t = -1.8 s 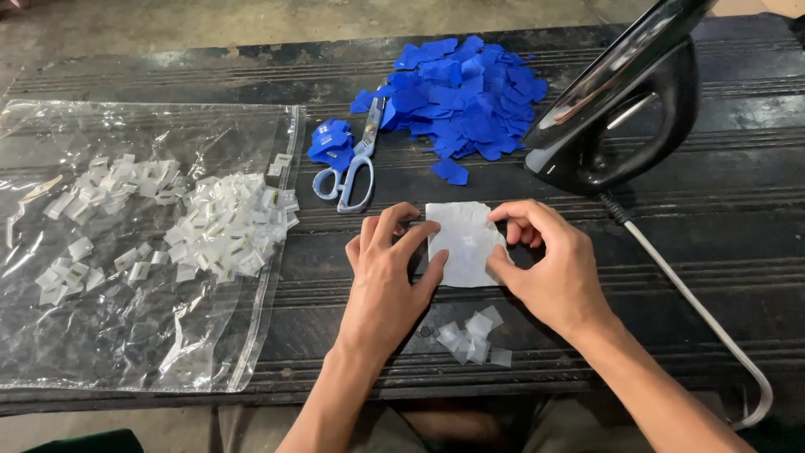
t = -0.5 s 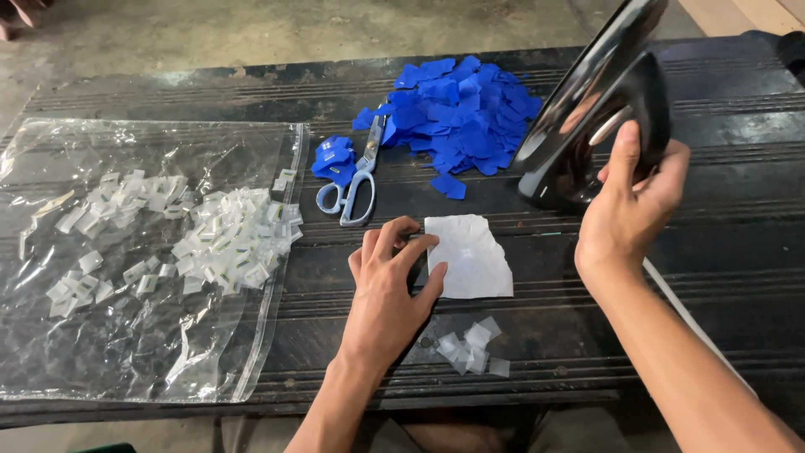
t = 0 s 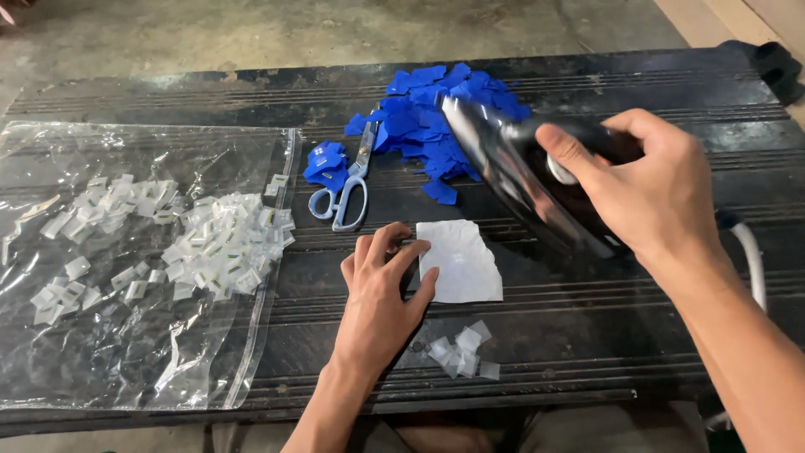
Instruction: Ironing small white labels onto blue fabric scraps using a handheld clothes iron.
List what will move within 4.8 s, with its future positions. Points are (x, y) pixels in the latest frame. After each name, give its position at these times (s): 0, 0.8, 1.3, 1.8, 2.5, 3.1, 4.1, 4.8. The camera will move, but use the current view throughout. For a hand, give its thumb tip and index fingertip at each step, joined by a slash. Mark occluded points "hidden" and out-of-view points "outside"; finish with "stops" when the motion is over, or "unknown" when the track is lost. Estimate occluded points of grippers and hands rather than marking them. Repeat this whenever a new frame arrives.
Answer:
black clothes iron: (553, 176) (570, 241) (573, 241) (567, 237) (567, 236) (575, 228) (606, 126) (609, 132)
right hand: (543, 133)/(582, 163) (524, 218)/(588, 216) (528, 215)/(592, 214) (522, 217)/(582, 210) (522, 215)/(581, 204) (536, 204)/(585, 195) (695, 102)/(654, 136) (693, 158)/(703, 187)

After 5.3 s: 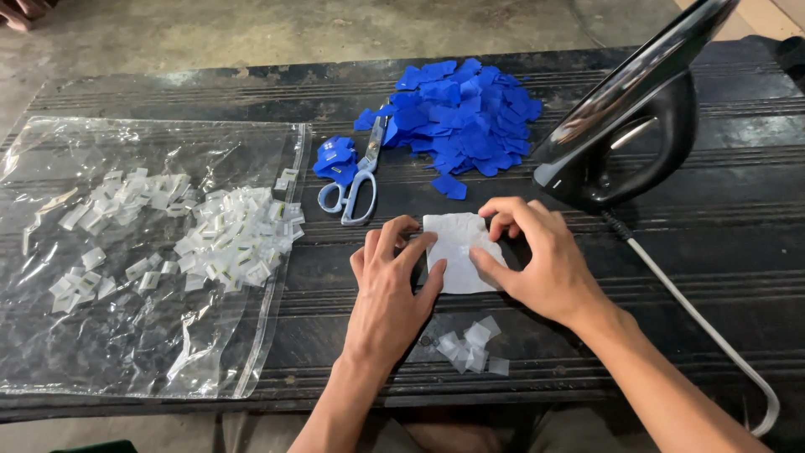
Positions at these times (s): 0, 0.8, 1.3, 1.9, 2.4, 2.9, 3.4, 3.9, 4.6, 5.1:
white square pressing sheet: (462, 253) (455, 233) (425, 213) (395, 189) stops
blue fabric scrap: hidden (463, 262) (462, 257) (461, 257) (464, 257) (459, 254) (463, 256) (463, 250) stops
left hand: (445, 265)/(435, 243) (446, 255)/(445, 258) (420, 243)/(422, 235) (392, 253)/(393, 230) (465, 275)/(464, 248) (464, 277)/(462, 270) (451, 244)/(443, 245) (461, 244)/(459, 247) stops
right hand: (472, 253)/(482, 216) (489, 249)/(496, 264) (472, 263)/(472, 266) (474, 264)/(469, 270) (478, 250)/(472, 247) (472, 253)/(463, 239) (471, 246)/(460, 240) (473, 246)/(463, 238) stops

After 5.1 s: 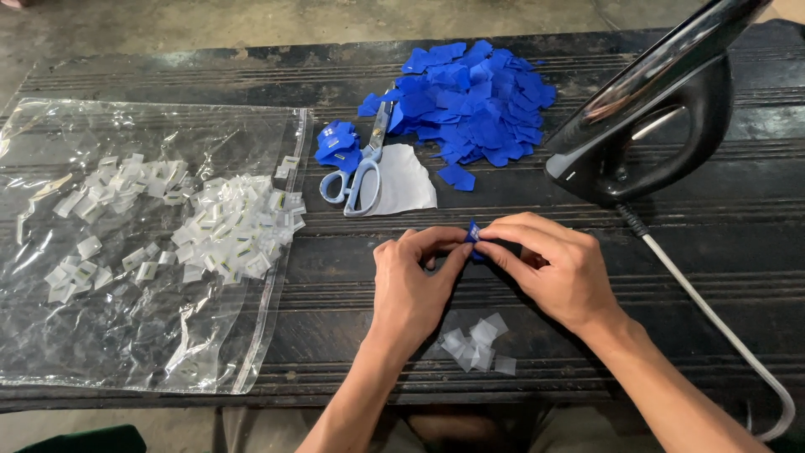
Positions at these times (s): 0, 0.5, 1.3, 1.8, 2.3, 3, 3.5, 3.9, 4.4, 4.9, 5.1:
blue fabric scrap: (473, 242) (475, 240) (477, 242) (480, 240) (469, 237) (465, 236) (393, 164) (343, 128) (340, 135) stops
small translucent label film: (474, 232) (476, 231) (479, 232) (483, 228) (487, 304) (486, 323) (481, 338) stops
left hand: (470, 244)/(470, 239) (469, 246)/(471, 239) (468, 247)/(470, 236) (469, 245)/(471, 234) (455, 244)/(453, 231) (452, 243)/(450, 230) (385, 177)/(386, 170) (327, 129)/(328, 122) (369, 150)/(378, 139) (452, 186)/(454, 170) (451, 185)/(450, 172)
right hand: (481, 237)/(477, 237) (484, 236)/(482, 238) (488, 234)/(486, 234) (492, 230)/(494, 229) (496, 304)/(495, 298) (483, 314)/(487, 303) (500, 232)/(496, 257) (493, 238)/(492, 261) (489, 236)/(489, 261) (487, 244)/(492, 259) (486, 245)/(491, 260)

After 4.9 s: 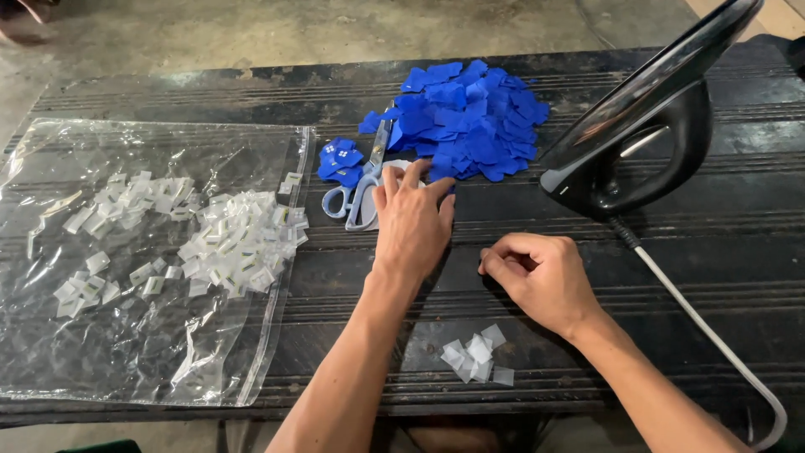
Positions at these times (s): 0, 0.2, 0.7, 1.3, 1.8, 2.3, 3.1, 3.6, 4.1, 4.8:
blue fabric scrap: (441, 171) (442, 170) (480, 214) (480, 249) (470, 262) (464, 270) stops
left hand: (450, 201)/(451, 186) (449, 200)/(448, 188) (469, 215)/(484, 212) (458, 244)/(458, 228) (460, 256)/(465, 245) (433, 257)/(442, 251) (453, 270)/(454, 265) (307, 218)/(311, 211) (297, 219)/(294, 216) (299, 221)/(294, 212)
right hand: (484, 258)/(489, 272) (483, 259)/(489, 273) (501, 218)/(485, 213) (475, 241)/(479, 244) (473, 263)/(472, 258) (476, 261)/(471, 251) (470, 272)/(466, 259) (475, 255)/(473, 250) stops

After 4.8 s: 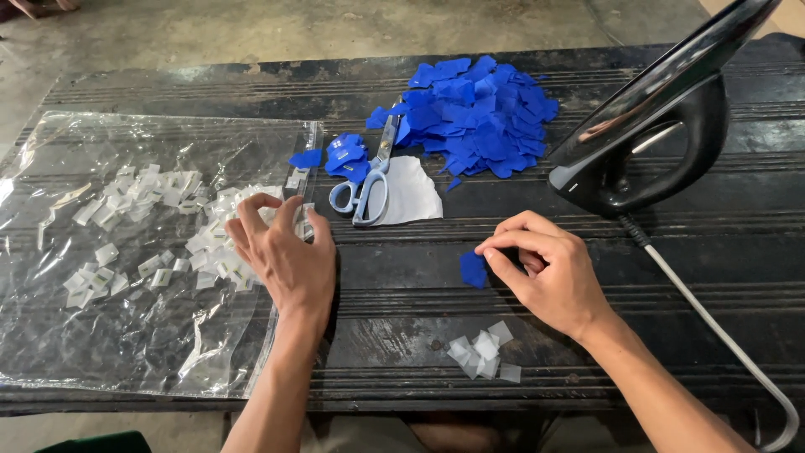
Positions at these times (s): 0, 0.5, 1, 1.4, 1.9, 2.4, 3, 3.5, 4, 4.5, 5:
small translucent white label: hidden hidden (307, 207) (316, 195) (471, 237) (488, 245) (487, 245) (481, 244) (488, 243) (476, 257) (475, 258)
left hand: (307, 216)/(302, 207) (310, 215)/(307, 212) (308, 212)/(309, 207) (315, 203)/(322, 187) (469, 237)/(469, 224) (482, 247)/(485, 238) (478, 255)/(481, 248) (474, 250)/(474, 242) (465, 270)/(463, 260) stops
right hand: (488, 252)/(484, 250) (489, 254)/(483, 253) (489, 252)/(483, 251) (489, 251)/(482, 246) (484, 262)/(486, 233) (483, 256)/(489, 238) (492, 244)/(487, 235) (485, 253)/(482, 233) (491, 256)/(488, 234) (482, 268)/(478, 246) (483, 267)/(478, 243)

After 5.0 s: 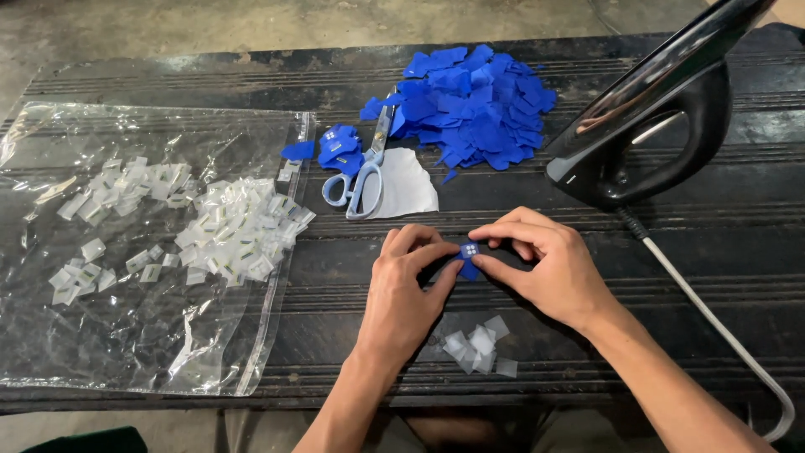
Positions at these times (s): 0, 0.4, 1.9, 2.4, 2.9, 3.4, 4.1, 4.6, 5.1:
white square pressing sheet: (404, 184) (404, 184) (410, 173) (471, 230) (478, 262) stops
left hand: (460, 262)/(458, 251) (459, 261)/(458, 250) (416, 204)/(424, 178) (491, 274)/(498, 241) (465, 262)/(466, 234) (452, 266)/(443, 247) (450, 273)/(441, 252) stops
right hand: (478, 260)/(474, 235) (475, 258)/(468, 239) (495, 236)/(486, 227) (512, 215)/(507, 208) (499, 235)/(494, 222) (495, 240)/(499, 228) (501, 234)/(501, 219) (531, 206)/(516, 217) (555, 211)/(542, 196)

